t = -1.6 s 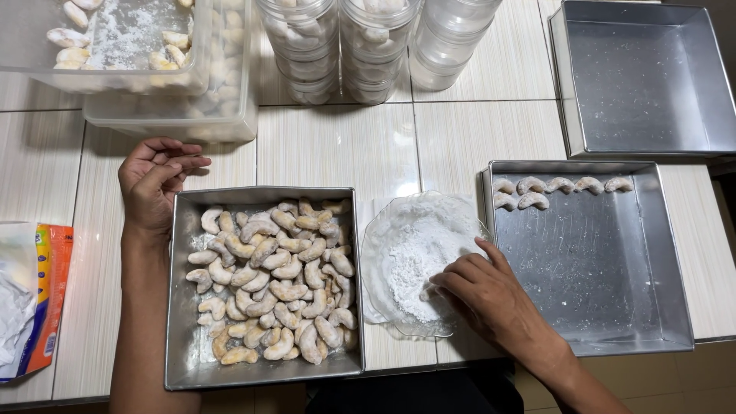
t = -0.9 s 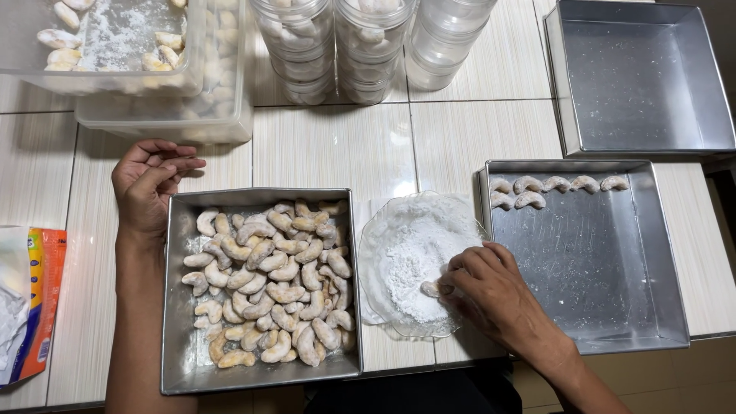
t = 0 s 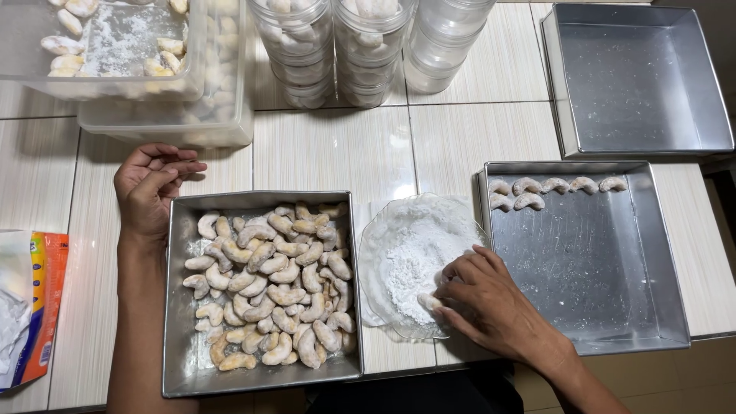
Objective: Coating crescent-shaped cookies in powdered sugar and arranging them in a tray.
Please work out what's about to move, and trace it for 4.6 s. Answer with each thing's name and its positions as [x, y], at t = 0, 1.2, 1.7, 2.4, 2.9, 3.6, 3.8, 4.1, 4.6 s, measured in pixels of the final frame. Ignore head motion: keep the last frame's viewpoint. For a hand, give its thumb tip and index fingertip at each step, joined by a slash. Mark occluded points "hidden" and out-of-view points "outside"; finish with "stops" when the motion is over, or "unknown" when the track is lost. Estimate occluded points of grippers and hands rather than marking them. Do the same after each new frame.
sugar-coated crescent cookie: [431, 302] [429, 292] [433, 283] [560, 203] [552, 198] [550, 199] [549, 199] [555, 198] [560, 202]
right hand: [438, 309]/[443, 304] [444, 291]/[435, 286] [461, 285]/[440, 271] [574, 211]/[582, 196] [561, 207]/[567, 191] [562, 207]/[568, 193] [561, 208]/[568, 192] [567, 207]/[568, 191] [429, 301]/[418, 295]

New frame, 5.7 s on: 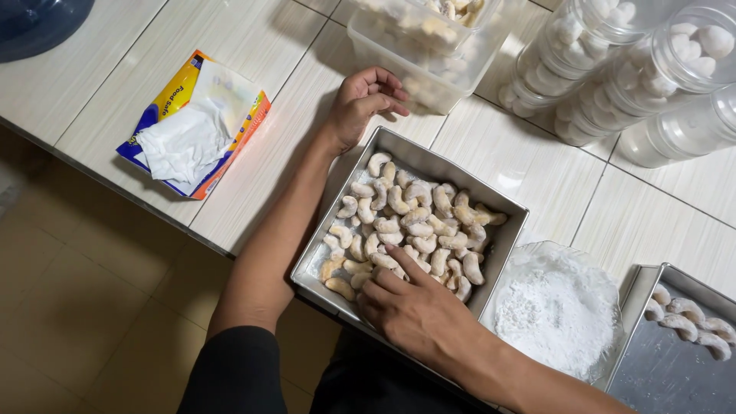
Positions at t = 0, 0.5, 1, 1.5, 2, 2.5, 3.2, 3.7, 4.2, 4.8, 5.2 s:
sugar-coated crescent cookie: hidden [429, 293] [557, 324] [558, 324] [555, 318] [548, 322] [531, 338] [530, 343] [529, 342] [539, 343] [532, 340]
right hand: [369, 305]/[372, 306] [458, 314]/[431, 294] [569, 347]/[577, 323] [577, 341]/[582, 331] [566, 329]/[565, 322] [559, 336]/[565, 331] [543, 354]/[545, 347] [552, 359]/[534, 345] [549, 354]/[534, 343] [561, 355]/[546, 341] [547, 352]/[537, 340]

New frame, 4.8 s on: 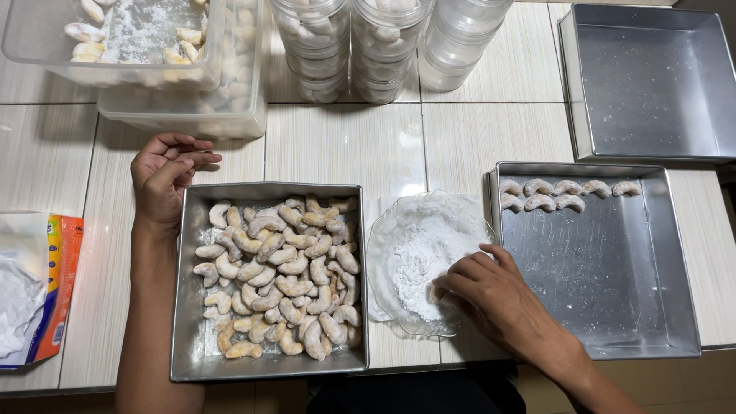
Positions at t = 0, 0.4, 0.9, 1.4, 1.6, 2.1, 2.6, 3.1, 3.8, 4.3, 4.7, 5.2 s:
right hand: [448, 295]/[435, 289] [435, 300]/[426, 294] [443, 296]/[436, 289] [441, 302]/[436, 289] [455, 305]/[446, 295] [445, 310]/[435, 299] [465, 300]/[452, 287] [442, 310]/[431, 297] [434, 299]/[428, 293] [462, 293]/[444, 287] [463, 297]/[441, 290] [451, 304]/[445, 297]

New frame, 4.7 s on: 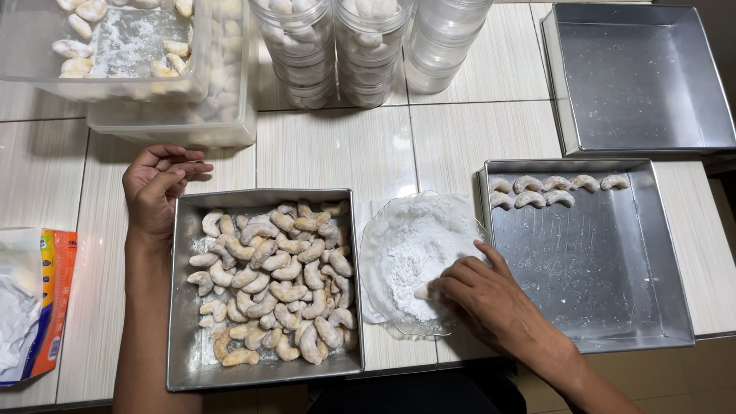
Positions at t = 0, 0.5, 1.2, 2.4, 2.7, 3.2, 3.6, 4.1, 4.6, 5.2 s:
sugar-coated crescent cookie: [423, 292] [426, 296] [432, 290] [440, 282] [441, 274] [446, 276] [441, 276] [438, 277] [550, 217] [588, 193]
right hand: [455, 296]/[433, 290] [443, 303]/[437, 297] [446, 300]/[447, 292] [455, 290]/[451, 279] [451, 287]/[449, 271] [468, 281]/[448, 273] [462, 273]/[447, 266] [457, 272]/[442, 266] [556, 230]/[559, 205] [588, 207]/[598, 186]

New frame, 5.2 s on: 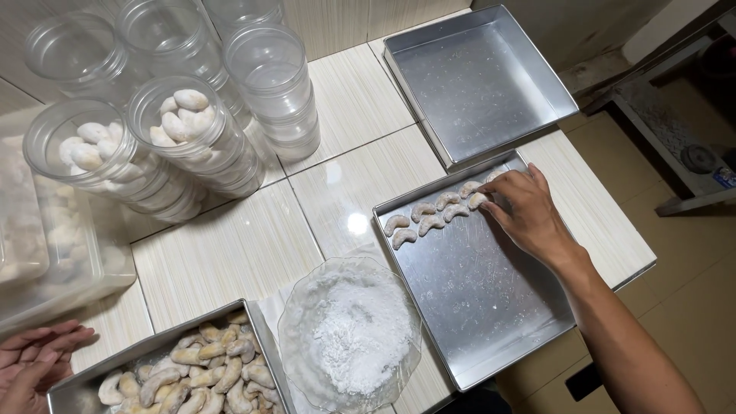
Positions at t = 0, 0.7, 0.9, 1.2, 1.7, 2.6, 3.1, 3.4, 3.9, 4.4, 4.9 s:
sugar-coated crescent cookie: hidden hidden hidden hidden hidden hidden hidden outside [355, 341] [359, 349] [360, 342]
left hand: [47, 349]/[52, 337] [52, 349]/[56, 337] [54, 357]/[51, 336] [55, 353]/[56, 333] [61, 342]/[52, 330] [50, 352]/[44, 339] [51, 354]/[45, 339] [58, 348]/[50, 336] [56, 354]/[51, 333] stops
right hand: [482, 212]/[481, 190] [483, 211]/[481, 191] [485, 213]/[483, 194] [463, 243]/[455, 229] [321, 395]/[300, 390] outside outside outside [364, 345]/[357, 329] [375, 350]/[361, 350] [379, 343]/[369, 344]

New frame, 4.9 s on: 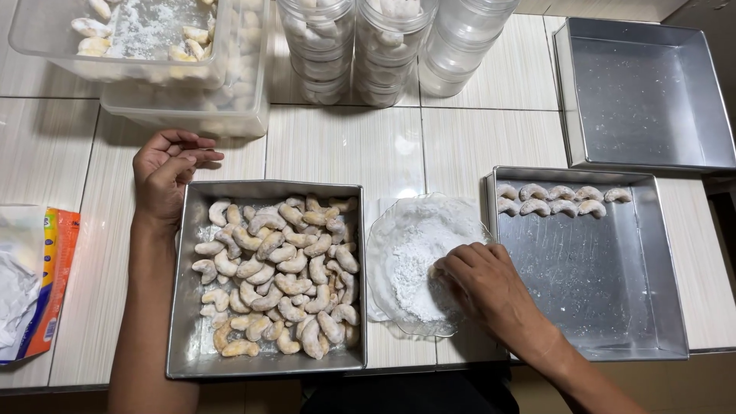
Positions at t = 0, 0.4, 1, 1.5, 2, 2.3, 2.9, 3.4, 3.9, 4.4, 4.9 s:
sugar-coated crescent cookie: [436, 271] [430, 293] [426, 302] [426, 301] [425, 298] [425, 298] [430, 291] [441, 279] [448, 289] [440, 283] [442, 280]
right hand: [454, 280]/[445, 276] [440, 297]/[435, 298] [442, 308]/[427, 303] [440, 303]/[432, 304] [440, 303]/[430, 306] [445, 302]/[425, 303] [446, 295]/[436, 294] [456, 282]/[446, 270] [461, 296]/[459, 289] [443, 303]/[442, 288] [450, 292]/[452, 288]

